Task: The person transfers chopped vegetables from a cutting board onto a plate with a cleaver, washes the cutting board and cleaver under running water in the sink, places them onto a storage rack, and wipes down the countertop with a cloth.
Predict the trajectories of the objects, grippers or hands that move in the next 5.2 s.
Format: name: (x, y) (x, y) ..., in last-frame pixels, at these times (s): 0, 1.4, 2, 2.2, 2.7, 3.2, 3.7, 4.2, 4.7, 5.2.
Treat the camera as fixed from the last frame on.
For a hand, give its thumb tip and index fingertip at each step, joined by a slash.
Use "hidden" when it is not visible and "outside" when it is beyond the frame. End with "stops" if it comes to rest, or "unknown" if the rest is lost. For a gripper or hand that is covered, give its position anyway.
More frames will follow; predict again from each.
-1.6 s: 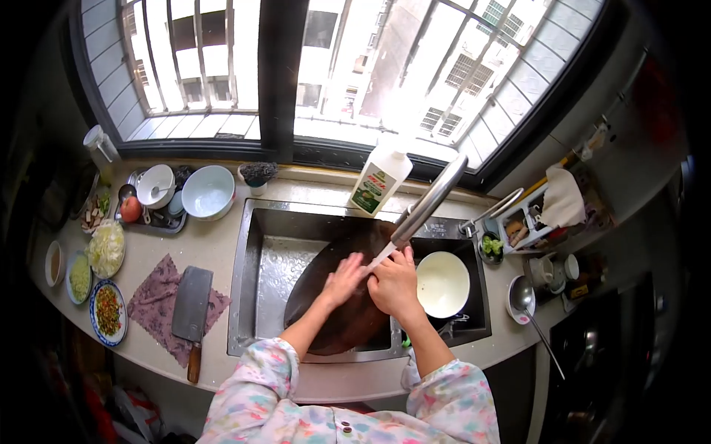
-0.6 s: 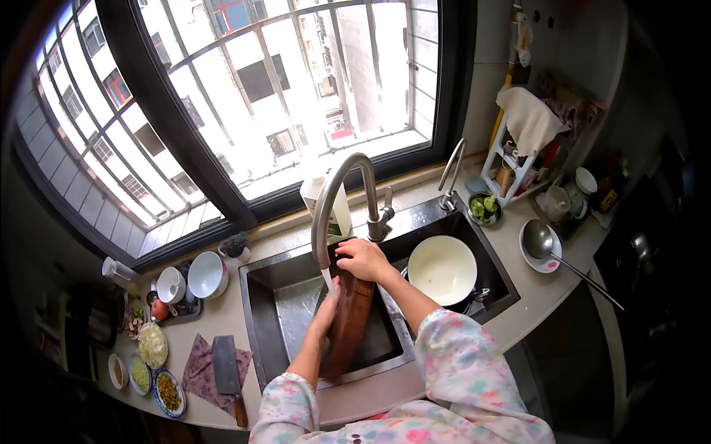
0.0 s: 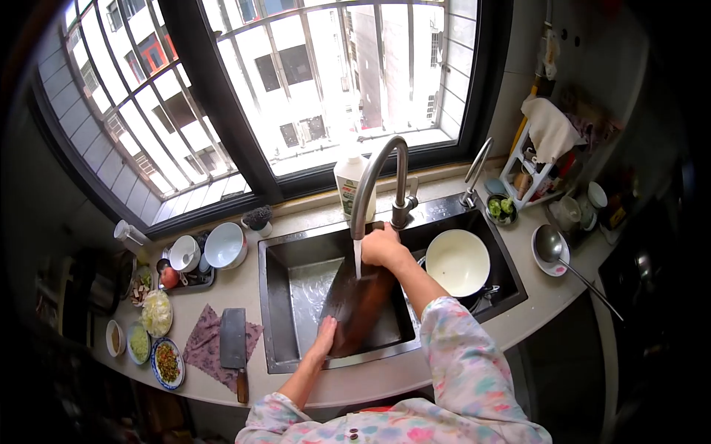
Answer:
small white cloth: (446, 349) (446, 349) (446, 349) (446, 349) (446, 349) (446, 349) (446, 352) (415, 329) (396, 237) (379, 279)
left hand: (329, 319)/(332, 316) (337, 315)/(331, 313) (362, 261)/(370, 252) (345, 288)/(343, 284) (373, 324)/(348, 301) (376, 338)/(350, 297) (325, 362)/(318, 340) (359, 361)/(341, 323) (357, 350)/(348, 315) (322, 340)/(319, 320)
right hand: (368, 254)/(369, 252) (353, 268)/(357, 267) (362, 266)/(362, 255) (389, 230)/(394, 215) (411, 188)/(411, 185) (393, 244)/(394, 231) (451, 353)/(456, 340) (420, 342)/(418, 333) (396, 234)/(396, 236) (375, 290)/(371, 283)

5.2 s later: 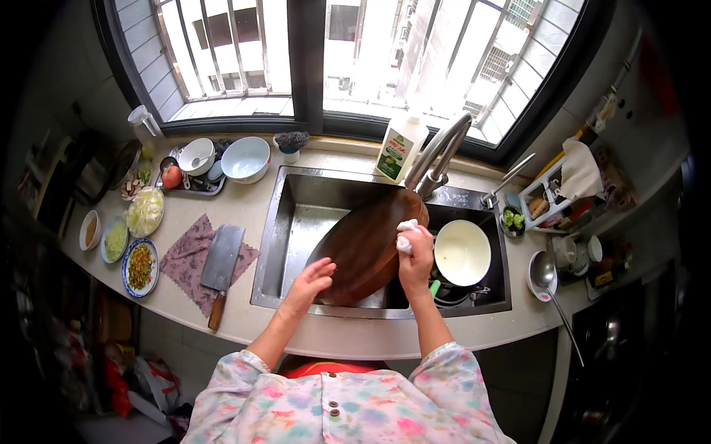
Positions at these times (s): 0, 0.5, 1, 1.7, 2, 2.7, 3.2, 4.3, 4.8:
round wooden cutting board: (367, 246) (367, 246) (367, 246) (367, 246) (367, 246) (367, 246) (367, 247) (280, 279) (200, 305)
small white cloth: (407, 235) (296, 311) (247, 275) (264, 220) (232, 212) (265, 229) (229, 199) stops
left hand: (328, 280)/(327, 260) (277, 294)/(287, 289) (260, 294)/(256, 279) (269, 227)/(276, 215) (240, 209)/(238, 198) (269, 239)/(277, 231) (307, 262)/(294, 262) (210, 228)/(209, 219) (162, 294)/(133, 237)
right hand: (402, 244)/(403, 235) (288, 317)/(280, 305) (322, 317)/(318, 310) (298, 310)/(292, 298) (307, 310)/(303, 303) (340, 319)/(339, 317) (422, 210)/(436, 208) (365, 309)/(358, 291) (266, 357)/(278, 337)

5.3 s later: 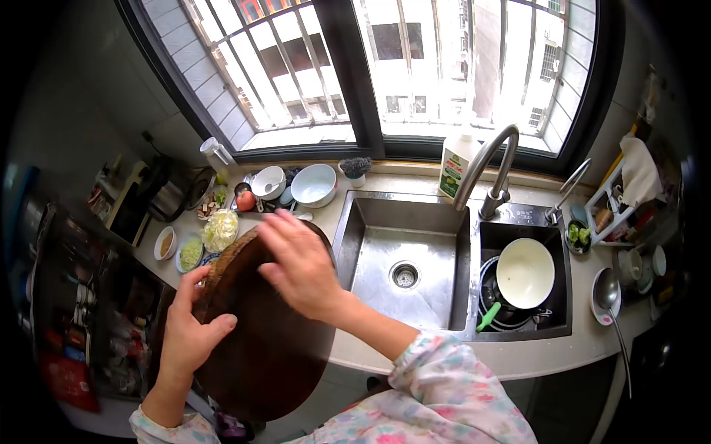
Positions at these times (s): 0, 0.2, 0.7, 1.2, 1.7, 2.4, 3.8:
round wooden cutting board: (264, 324) (274, 311) (269, 315) (270, 327) (303, 315) (274, 310) (91, 262)
left hand: (232, 321)/(208, 270) (246, 314)/(222, 262) (242, 317)/(216, 265) (247, 332)/(216, 278) (252, 361)/(227, 299) (208, 379)/(213, 364) (109, 291)/(116, 280)
right hand: (263, 267)/(264, 227) (256, 259)/(254, 222) (327, 250)/(330, 235) (327, 241)/(332, 221) (366, 262)/(359, 264) (361, 277)/(353, 264) (69, 273)/(69, 250)

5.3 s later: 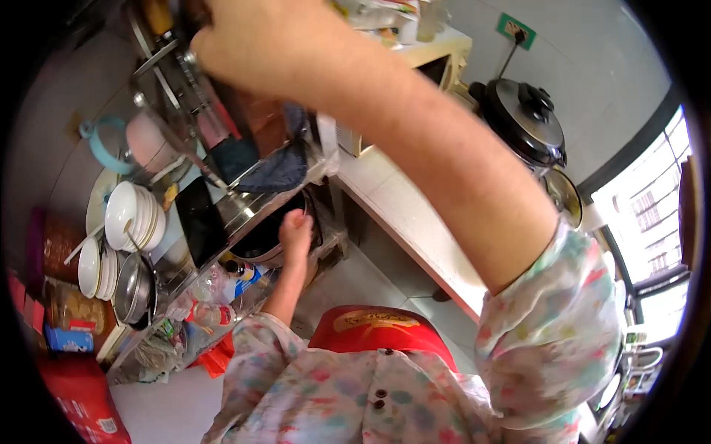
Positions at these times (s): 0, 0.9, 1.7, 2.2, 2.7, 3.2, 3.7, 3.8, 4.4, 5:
small white cloth: (601, 322) (601, 322) (601, 322) (601, 322) (603, 319) (585, 305) (606, 382) (605, 368) (582, 389) (595, 380)
cleaver with wooden handle: hidden (584, 369) (584, 369) (588, 364) (585, 378) (598, 378) (603, 373) (599, 383) (600, 376) (586, 359)
left hand: (306, 217)/(302, 212) (285, 193)/(281, 196) (570, 385)/(567, 388) (612, 379)/(611, 378) (603, 332)/(607, 326) (589, 318)/(592, 312) (606, 388)/(607, 388) (606, 374)/(608, 373) (582, 398)/(584, 396) (598, 387)/(601, 382)
right hand: (225, 18)/outside (465, 352)/(466, 341) (550, 412)/(555, 408) (577, 385)/(585, 381) (578, 402)/(581, 396) (589, 401)/(593, 394) (596, 399)/(599, 392) (594, 403)/(597, 396) (596, 399)/(599, 392) (593, 381)/(593, 373)

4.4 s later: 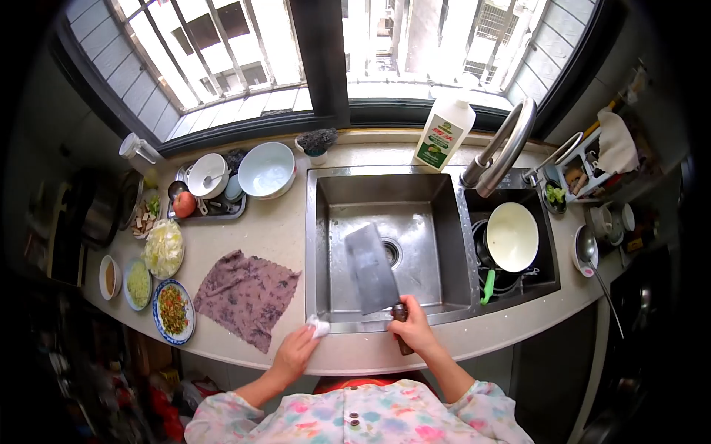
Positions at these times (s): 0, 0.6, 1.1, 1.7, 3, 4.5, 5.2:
small white cloth: (318, 326) (289, 315) (411, 260) (434, 232) (423, 252) (499, 172) (460, 205)
cleaver with wooden handle: (374, 276) (272, 287) stops
left hand: (310, 347)/(317, 341) (283, 331)/(284, 320) (404, 254)/(404, 248) (444, 232)/(441, 229) (412, 249)/(414, 251) (411, 242)/(414, 244) (417, 244)/(420, 245)
right hand: (389, 324)/(393, 304) (309, 311)/(310, 295) (487, 147)/(486, 150) (443, 220)/(427, 224) (416, 247)/(414, 253) (500, 169)/(500, 164) (457, 213)/(453, 206)

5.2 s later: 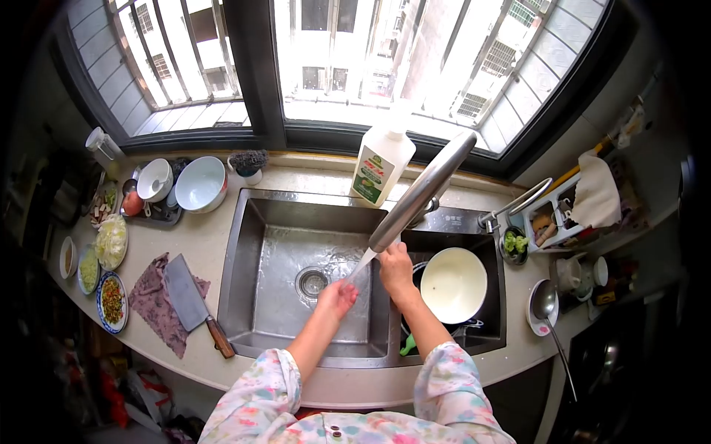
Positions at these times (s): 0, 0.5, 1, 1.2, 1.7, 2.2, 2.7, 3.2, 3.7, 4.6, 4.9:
small white cloth: (393, 245) (396, 191) (312, 196) (325, 201) (341, 286) (347, 289) (344, 288) (350, 297) (334, 298) (237, 243) (242, 306)
left hand: (342, 280)/(347, 282) (314, 284)/(319, 285) (316, 283)/(320, 284) (317, 290)/(321, 291) (331, 273)/(341, 271) (340, 280)/(341, 274) (344, 295)/(354, 287) (351, 281)/(351, 279) (335, 283)/(337, 291) (238, 252)/(241, 237) (238, 319)/(249, 311)
right hand: (385, 255)/(382, 247) (391, 200)/(392, 185) (322, 204)/(312, 191) (330, 209)/(324, 194) (340, 276)/(340, 278) (359, 279)/(349, 274) (364, 268)/(353, 265) (439, 188)/(454, 185) (433, 191)/(432, 188) (332, 338)/(332, 328) (325, 358)/(326, 348)

